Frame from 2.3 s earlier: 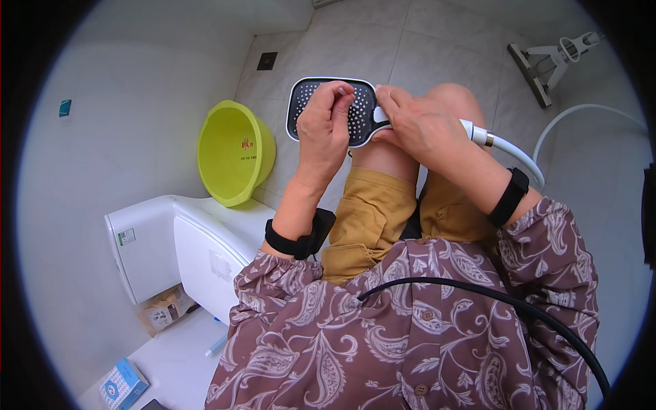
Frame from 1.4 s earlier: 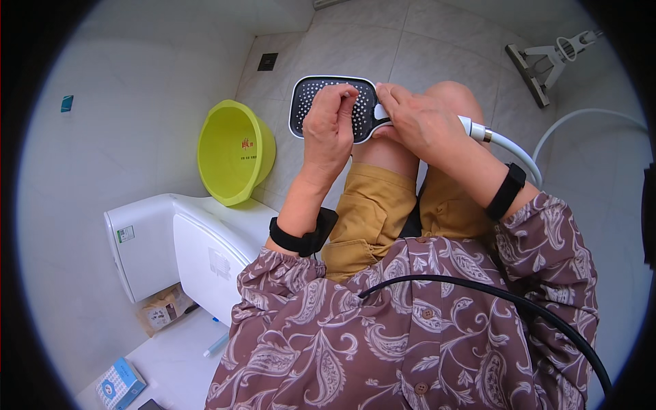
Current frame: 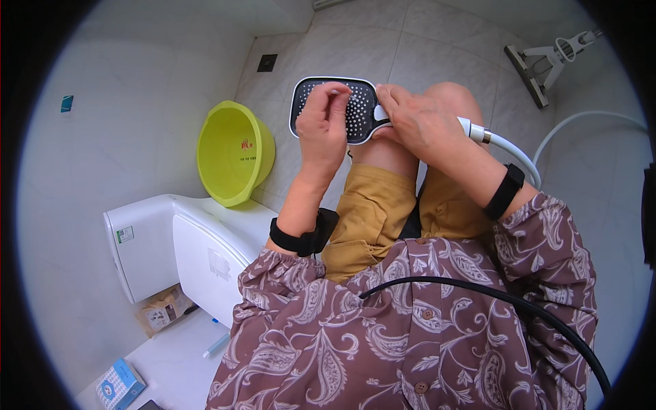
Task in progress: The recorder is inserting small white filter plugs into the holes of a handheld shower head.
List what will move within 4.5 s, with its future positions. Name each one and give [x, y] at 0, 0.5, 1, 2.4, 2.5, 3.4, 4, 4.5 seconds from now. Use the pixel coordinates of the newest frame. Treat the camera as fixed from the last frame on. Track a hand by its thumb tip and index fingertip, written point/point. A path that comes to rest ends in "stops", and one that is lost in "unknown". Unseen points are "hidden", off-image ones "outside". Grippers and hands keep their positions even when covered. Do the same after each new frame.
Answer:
black and white handheld shower head: [367, 115] [370, 112] [372, 111] [372, 110] [373, 110] [375, 108] stops
small white plug stick: [335, 92] [289, 93] [300, 92] [344, 70] [345, 69] [357, 71] [361, 72] [365, 72]
left hand: [344, 94]/[349, 91] [301, 83]/[298, 77] [311, 85]/[318, 76] [355, 72]/[353, 69] [357, 72]/[354, 69] [367, 75]/[363, 71] [370, 75]/[366, 73] [374, 76]/[369, 72]

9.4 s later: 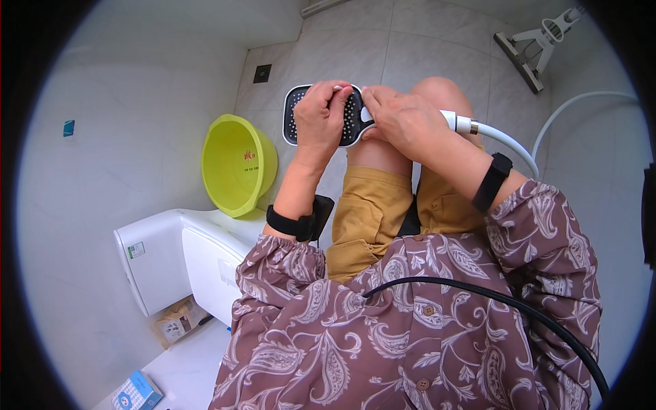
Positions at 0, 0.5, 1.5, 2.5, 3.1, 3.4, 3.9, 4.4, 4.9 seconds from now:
small white plug stick: [338, 88] [340, 87] [336, 84] [341, 83] [343, 84] [352, 86] [349, 88] [347, 88] [343, 83]

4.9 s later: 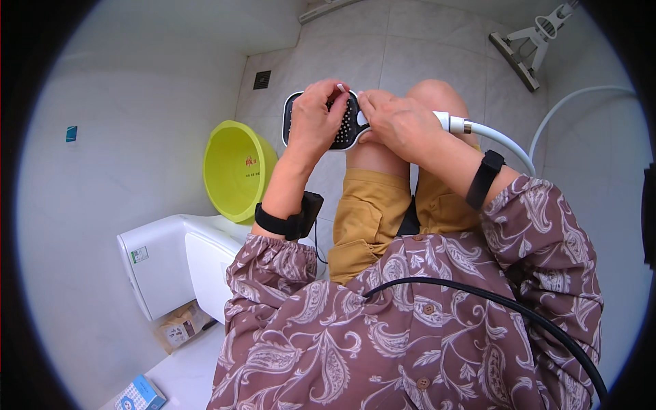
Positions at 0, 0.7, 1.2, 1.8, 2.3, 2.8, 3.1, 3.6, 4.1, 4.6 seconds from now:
small white plug stick: [341, 88] [340, 93] [341, 91] [333, 83] [325, 90] [329, 93] stops

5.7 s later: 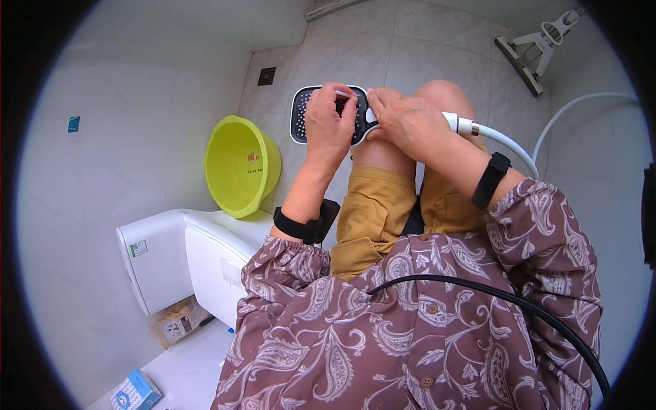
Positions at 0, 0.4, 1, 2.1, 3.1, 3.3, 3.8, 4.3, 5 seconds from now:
small white plug stick: [343, 94] [347, 92] [346, 92] [347, 95] [359, 91] [360, 86] [368, 87] [366, 87] [358, 97]
left hand: [353, 100]/[347, 93] [356, 97]/[349, 90] [353, 99]/[350, 91] [352, 97]/[351, 90] [361, 99]/[357, 95] [361, 97]/[358, 96] [365, 99]/[360, 94] [367, 96]/[358, 87] [361, 99]/[361, 94]
right hand: [377, 127]/[375, 93] [377, 127]/[375, 92] [376, 128]/[374, 92] [380, 130]/[381, 101] [379, 131]/[386, 107] [381, 130]/[381, 97] stops

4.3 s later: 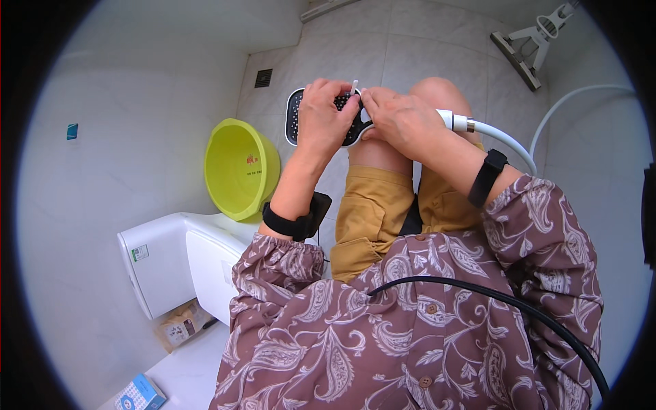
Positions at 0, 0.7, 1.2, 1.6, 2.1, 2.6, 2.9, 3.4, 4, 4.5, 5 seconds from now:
small white plug stick: [354, 87] [346, 97] [345, 98] [348, 93] [337, 88] [337, 86] [339, 85] [337, 87] [336, 90] [337, 89] [345, 95]

